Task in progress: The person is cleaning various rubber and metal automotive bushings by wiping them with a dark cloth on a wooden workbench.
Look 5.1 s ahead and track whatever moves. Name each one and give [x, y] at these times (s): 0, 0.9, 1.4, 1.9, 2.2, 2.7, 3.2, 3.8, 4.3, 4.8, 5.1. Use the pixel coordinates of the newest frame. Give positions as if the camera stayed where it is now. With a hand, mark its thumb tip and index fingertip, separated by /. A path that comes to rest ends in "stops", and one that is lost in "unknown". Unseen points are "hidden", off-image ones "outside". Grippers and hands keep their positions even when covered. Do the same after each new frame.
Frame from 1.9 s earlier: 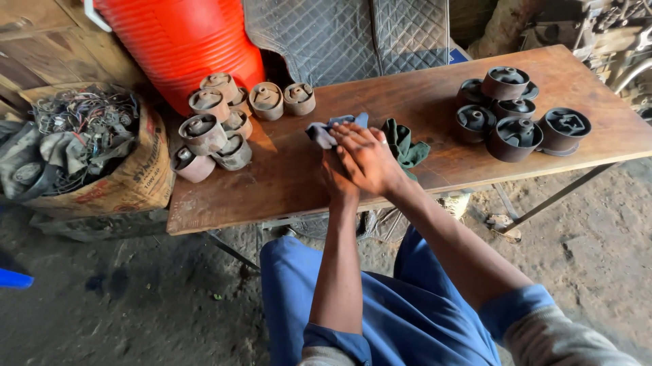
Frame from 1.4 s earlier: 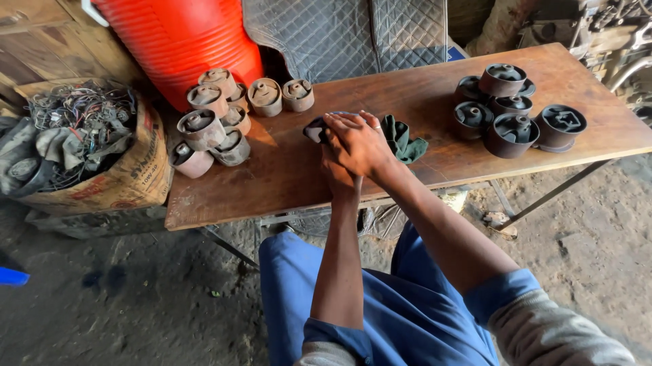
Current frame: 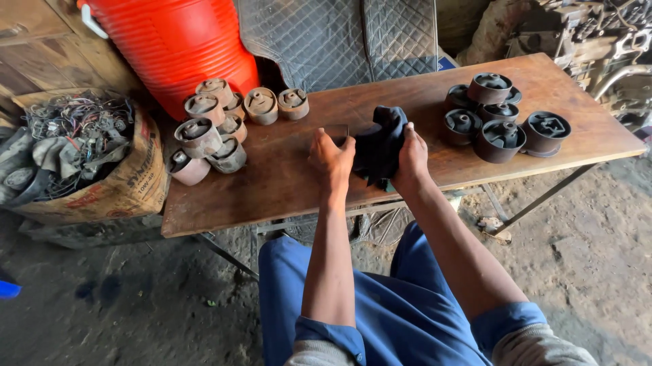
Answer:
dark blue cloth: [380, 147] [318, 148] [340, 159] [328, 141] [328, 143] [337, 159] [317, 150] [365, 160] [382, 136] [313, 154] [328, 158]
round metal and rubber bushing: [335, 138] hidden hidden hidden hidden hidden hidden [334, 152] [335, 142] hidden hidden
left hand: [348, 138]/[326, 132] [351, 155]/[337, 144] [345, 153]/[335, 145] [340, 151]/[330, 151] [349, 146]/[335, 145] [347, 169]/[330, 152] [340, 151]/[335, 155] [362, 156]/[329, 148] [348, 144]/[322, 131] [348, 149]/[337, 146] [346, 153]/[337, 150]
right hand: [405, 119]/[388, 129] [322, 147]/[323, 129] [318, 130]/[331, 141] [324, 165]/[324, 141] [320, 168]/[325, 142] [314, 125]/[331, 142] [324, 139]/[322, 129] [387, 142]/[375, 144] [407, 111]/[397, 113] [314, 152]/[319, 129] [313, 138]/[327, 144]

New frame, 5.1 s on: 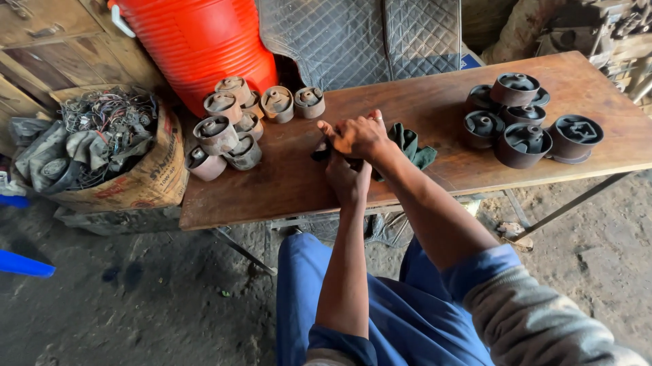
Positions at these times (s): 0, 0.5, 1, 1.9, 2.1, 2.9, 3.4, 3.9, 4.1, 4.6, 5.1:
dark blue cloth: [341, 156] [325, 155] [342, 138] [330, 146] [328, 146] [424, 165] [346, 150] [365, 165] [361, 161] [339, 147] [345, 150]
left hand: [360, 151]/[350, 148] [355, 157]/[347, 149] [334, 173]/[347, 144] [365, 164]/[344, 150] [364, 164]/[341, 152] [363, 147]/[336, 137] [371, 151]/[347, 140] [366, 156]/[360, 144] [369, 158]/[356, 148] [338, 146]/[357, 122] [339, 174]/[352, 141]
right hand: [327, 135]/[341, 141] [322, 136]/[335, 133] [332, 150]/[345, 128] [335, 129]/[343, 138] [340, 146]/[335, 136] [446, 146]/[435, 148] [344, 164]/[343, 139] [329, 132]/[349, 142] [330, 124]/[347, 142] [331, 152]/[342, 129] [335, 172]/[341, 145]

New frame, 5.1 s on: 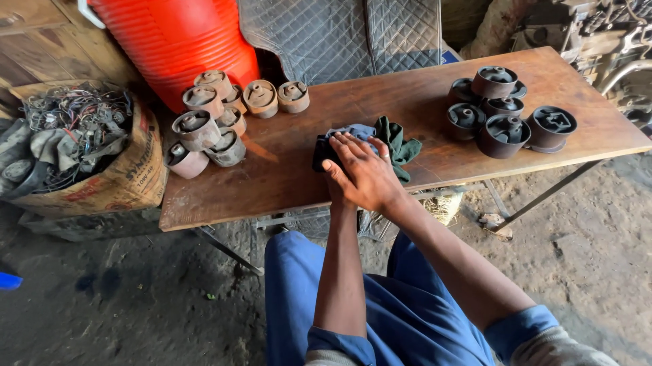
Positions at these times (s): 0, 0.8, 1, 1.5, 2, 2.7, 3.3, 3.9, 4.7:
dark blue cloth: [334, 144] [334, 152] [323, 143] [357, 156] [387, 149] [323, 145] [343, 150] [321, 144] [323, 148]
left hand: [328, 169]/[340, 135] [352, 158]/[351, 145] [354, 148]/[327, 124] [353, 145]/[332, 145] [350, 133]/[327, 120] [352, 151]/[340, 143] [349, 157]/[342, 156] [355, 156]/[348, 155] [355, 148]/[349, 145]
right hand: [325, 166]/[330, 139] [319, 121]/[329, 133] [327, 130]/[326, 128] [375, 145]/[360, 153] [414, 124]/[398, 133] [324, 144]/[323, 122] [319, 115]/[333, 130] [327, 141]/[326, 120] [320, 140]/[321, 124]

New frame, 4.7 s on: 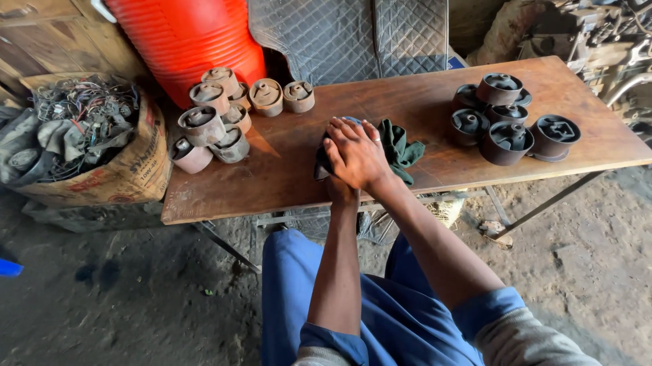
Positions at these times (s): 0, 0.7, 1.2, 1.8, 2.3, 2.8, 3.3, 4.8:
dark blue cloth: [328, 150] [335, 153] [331, 145] [382, 175] [407, 185] [398, 190] [390, 165] [375, 176]
round metal and rubber bushing: hidden hidden hidden [342, 139] [415, 119] [381, 131] [345, 147] [354, 145]
left hand: [361, 152]/[355, 148] [356, 153]/[347, 154] [351, 152]/[339, 150] [352, 138]/[335, 136] [422, 115]/[397, 107] [380, 112]/[370, 109] [355, 126]/[349, 133] [365, 121]/[355, 141]
right hand: [325, 143]/[327, 126] [330, 121]/[338, 139] [341, 146]/[334, 142] [402, 137]/[398, 147] [395, 148]/[441, 125] [376, 173]/[385, 155] [392, 140]/[398, 128] [367, 152]/[366, 144]

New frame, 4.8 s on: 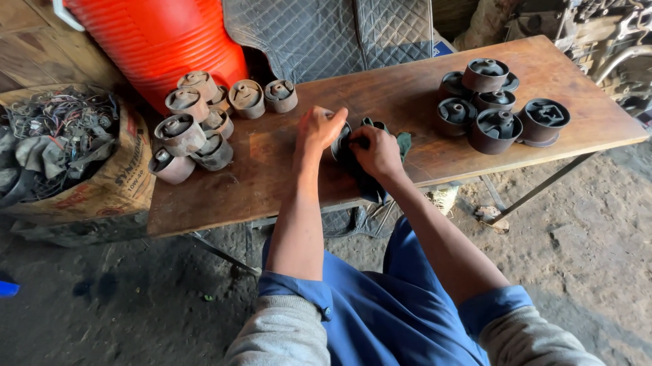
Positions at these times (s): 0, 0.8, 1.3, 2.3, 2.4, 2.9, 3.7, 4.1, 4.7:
dark blue cloth: [362, 168] [354, 164] [353, 172] [356, 168] [351, 158] [352, 163] [346, 146] [335, 136] [339, 155]
round metal and rubber bushing: [337, 138] [333, 139] [336, 138] [336, 140] [335, 141] [336, 139] [330, 140] [325, 133] hidden
left hand: [347, 113]/[338, 134] [340, 110]/[331, 133] [347, 109]/[337, 134] [348, 111]/[340, 133] [346, 111]/[339, 134] [344, 112]/[336, 135] [334, 102]/[330, 127] [336, 96]/[330, 124] [335, 92]/[333, 121]
right hand: [352, 144]/[351, 136] [347, 136]/[351, 128] [354, 158]/[349, 144] [350, 145]/[352, 137] [354, 134]/[356, 125] [347, 157]/[350, 140] [348, 142]/[343, 127] [330, 164]/[319, 153] [333, 132]/[341, 126]

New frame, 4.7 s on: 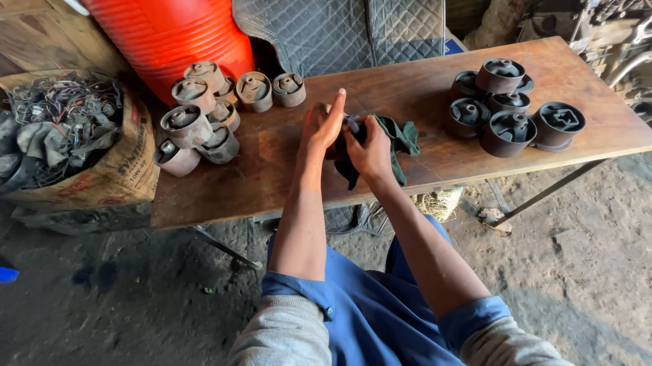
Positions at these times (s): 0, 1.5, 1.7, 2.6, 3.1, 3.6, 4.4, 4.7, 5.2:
dark blue cloth: [349, 153] [356, 143] [356, 152] [358, 149] [350, 141] [347, 140] [347, 136] [349, 138] [350, 154]
left hand: [349, 88]/[344, 117] [347, 89]/[345, 118] [351, 90]/[348, 119] [341, 116]/[337, 100] [339, 102]/[341, 110] [344, 95]/[346, 119] [343, 91]/[342, 115] [344, 88]/[346, 118] [338, 91]/[338, 119]
right hand: [344, 129]/[352, 123] [355, 161]/[350, 150] [355, 159]/[350, 148] [364, 127]/[359, 121] [342, 159]/[344, 136] [344, 143]/[351, 132] [345, 147]/[350, 135] [344, 151]/[350, 138] [353, 126]/[368, 124]

